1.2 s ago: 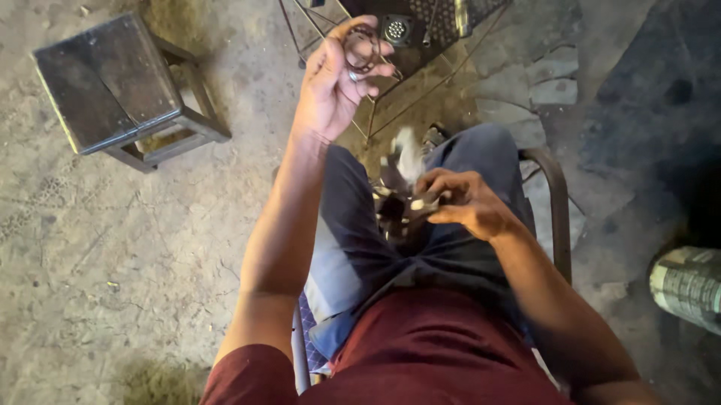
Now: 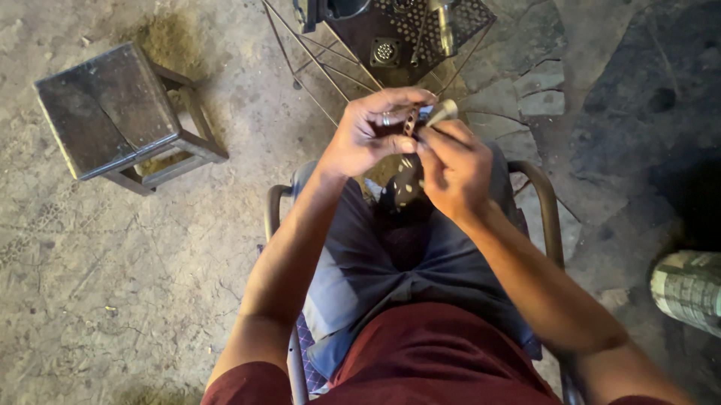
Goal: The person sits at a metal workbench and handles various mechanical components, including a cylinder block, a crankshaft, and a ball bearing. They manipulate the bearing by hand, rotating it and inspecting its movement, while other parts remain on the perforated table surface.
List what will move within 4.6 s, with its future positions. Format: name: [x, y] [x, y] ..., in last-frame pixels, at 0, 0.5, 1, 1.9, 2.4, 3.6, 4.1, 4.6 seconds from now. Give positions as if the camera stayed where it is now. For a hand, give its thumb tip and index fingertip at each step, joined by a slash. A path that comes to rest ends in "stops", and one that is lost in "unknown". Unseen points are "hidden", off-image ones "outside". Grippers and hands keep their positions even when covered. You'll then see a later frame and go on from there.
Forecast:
perforated metal bearing cage ring: [410, 123] [409, 113] [413, 117] [431, 134] [425, 126] [416, 117] [436, 127] [423, 117]
dark polka-dot cloth: [408, 174] [407, 169] [413, 158] [417, 178] [415, 174] [434, 159] [428, 172] [435, 165]
left hand: [415, 148]/[422, 95] [403, 141]/[419, 94] [420, 148]/[426, 88] [434, 160]/[443, 109] [426, 145]/[440, 120] [433, 148]/[424, 93] [443, 166]/[435, 92] [433, 153]/[422, 92]
right hand: [423, 142]/[421, 129] [448, 140]/[443, 127] [456, 126]/[454, 114] [441, 123]/[449, 120] [439, 120]/[449, 118] [471, 124]/[467, 125] [468, 119]/[459, 121] [478, 113]/[471, 114]

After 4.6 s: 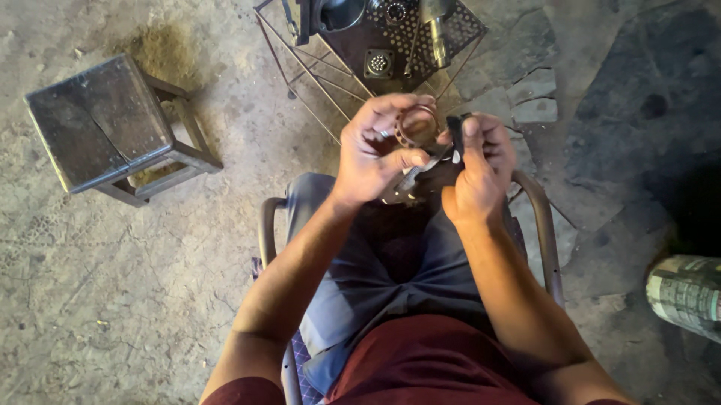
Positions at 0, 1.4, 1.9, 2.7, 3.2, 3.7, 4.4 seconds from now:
perforated metal bearing cage ring: [417, 126] [422, 155] [434, 154] [442, 156] [445, 155] [444, 153] [430, 135]
dark polka-dot cloth: [429, 173] [422, 188] [419, 193] [419, 173] [419, 174] [416, 176] [423, 191]
left hand: [427, 161]/[416, 102] [405, 160]/[433, 135] [436, 183]/[443, 140] [438, 185]/[442, 128] [442, 183]/[445, 127] [432, 180]/[440, 126] [428, 171]/[424, 119]
right hand: [470, 121]/[464, 123] [447, 145]/[447, 136] [444, 144]/[446, 137] [445, 140]/[459, 135] [444, 138]/[458, 134] [435, 139]/[453, 136] [456, 134]/[463, 134]

